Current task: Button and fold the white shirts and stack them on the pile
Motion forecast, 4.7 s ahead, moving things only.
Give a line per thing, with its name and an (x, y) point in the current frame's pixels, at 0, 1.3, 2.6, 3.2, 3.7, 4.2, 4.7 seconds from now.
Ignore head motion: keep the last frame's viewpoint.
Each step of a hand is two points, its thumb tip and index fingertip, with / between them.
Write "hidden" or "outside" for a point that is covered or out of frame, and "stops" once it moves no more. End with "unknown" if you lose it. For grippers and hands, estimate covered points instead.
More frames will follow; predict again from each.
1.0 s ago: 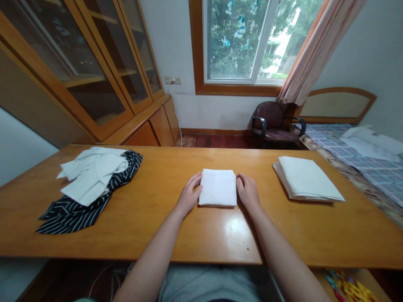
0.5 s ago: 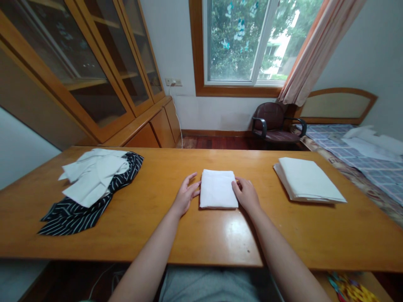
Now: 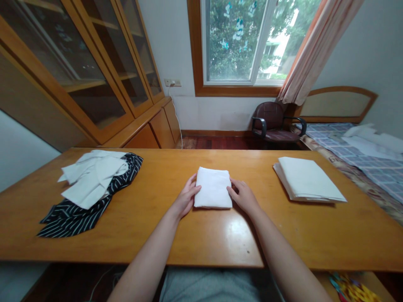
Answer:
folded white shirt: (213, 188) (210, 185) (306, 171) (310, 172) stops
right hand: (228, 188)/(227, 180) (224, 189)/(231, 172) (323, 171)/(331, 167) (328, 176)/(329, 171) (332, 176)/(336, 172) (295, 160)/(298, 157) (293, 162)/(296, 159)

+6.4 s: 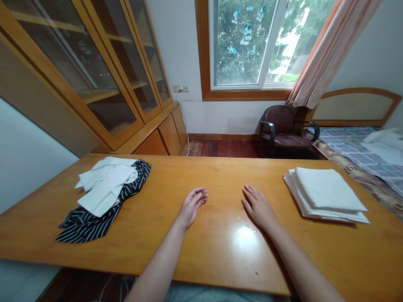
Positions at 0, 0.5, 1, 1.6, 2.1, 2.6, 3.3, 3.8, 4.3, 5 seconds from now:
white button-up shirt: (106, 183) (106, 183) (109, 175) (106, 161) (196, 181) (217, 195) (206, 195) (197, 190) (212, 197) (219, 200)
left hand: (203, 194)/(204, 190) (146, 176)/(145, 169) (112, 179)/(106, 173) (78, 173)/(71, 163) (172, 176)/(176, 169) (208, 207)/(206, 188) (174, 197)/(180, 186) (169, 195)/(171, 184) (184, 204)/(191, 195) (163, 189)/(172, 182)
right hand: (244, 200)/(242, 190) (246, 199)/(243, 191) (246, 199)/(243, 191) (246, 199)/(243, 191) (246, 200)/(243, 190) (246, 203)/(243, 190) (276, 190)/(278, 186) (277, 192)/(274, 188) (236, 207)/(234, 193) (269, 192)/(264, 191)

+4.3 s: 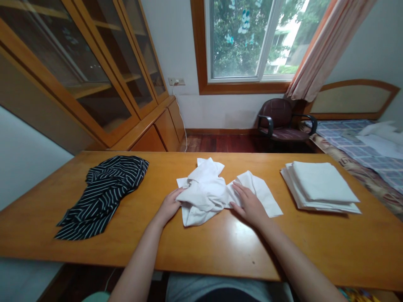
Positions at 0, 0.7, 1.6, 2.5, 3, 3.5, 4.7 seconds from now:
white button-up shirt: (209, 193) (216, 196) (216, 197) (215, 197) (212, 198) (208, 203) (204, 189)
left hand: (182, 200)/(189, 192) (160, 187)/(169, 179) (165, 183)/(167, 181) (156, 185)/(151, 178) (183, 180)/(186, 174) (228, 189)/(234, 192) (182, 173)/(188, 169)
right hand: (233, 202)/(231, 188) (265, 187)/(261, 186) (272, 179)/(269, 181) (274, 179)/(273, 180) (262, 182)/(258, 180) (258, 201)/(254, 192) (303, 183)/(299, 181)

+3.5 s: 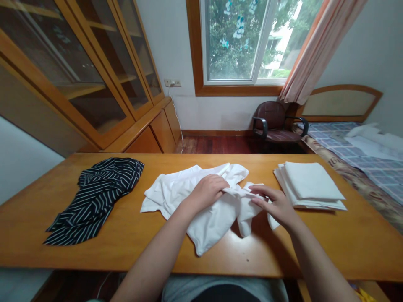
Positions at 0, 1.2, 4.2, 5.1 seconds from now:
white button-up shirt: (203, 203) (199, 189) (215, 201) (200, 209)
left hand: (223, 190)/(229, 192) (178, 175)/(183, 170) (179, 169)/(181, 161) (194, 200)/(188, 197)
right hand: (251, 200)/(248, 192) (293, 183)/(290, 181) (257, 169)/(252, 162) (229, 199)/(228, 203)

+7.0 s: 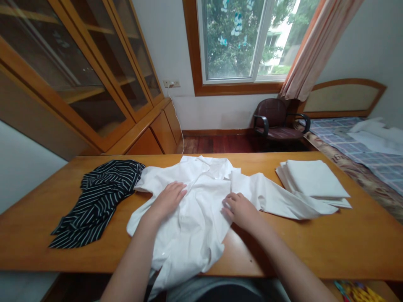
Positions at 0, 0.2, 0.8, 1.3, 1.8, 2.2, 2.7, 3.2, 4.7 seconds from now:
white button-up shirt: (194, 214) (198, 212) (206, 218) (205, 223) (212, 238) (211, 234) (211, 225) (207, 221) (207, 224)
left hand: (184, 192)/(187, 187) (181, 197)/(181, 190) (190, 203)/(190, 203) (202, 202)/(203, 189) (206, 230)/(209, 219) (195, 176)/(196, 172) (195, 170)/(196, 172) (188, 177)/(187, 172) (182, 180)/(186, 175)
right hand: (225, 207)/(224, 204) (234, 200)/(232, 193) (243, 179)/(236, 173) (229, 200)/(226, 190) (241, 215)/(238, 209) (228, 177)/(229, 173) (224, 175)/(224, 171) (227, 170)/(227, 173) (232, 166)/(233, 169)

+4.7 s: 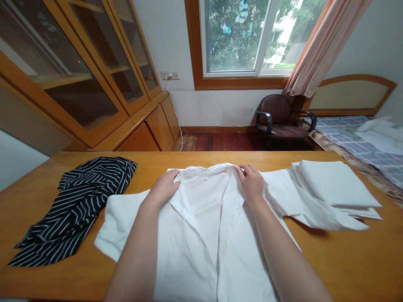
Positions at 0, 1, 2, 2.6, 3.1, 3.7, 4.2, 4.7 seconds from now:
left hand: (179, 181)/(183, 176) (189, 167)/(189, 159) (196, 177)/(198, 178) (197, 181)/(201, 182) (200, 181)/(202, 182) (200, 180)/(201, 181) (199, 179)/(202, 180) (196, 178)/(200, 176)
right hand: (237, 166)/(238, 170) (218, 170)/(217, 164) (206, 183)/(206, 181) (209, 182)/(207, 182) (207, 182)/(206, 182) (207, 182)/(206, 182) (204, 181)/(204, 183) (203, 185)/(201, 185)

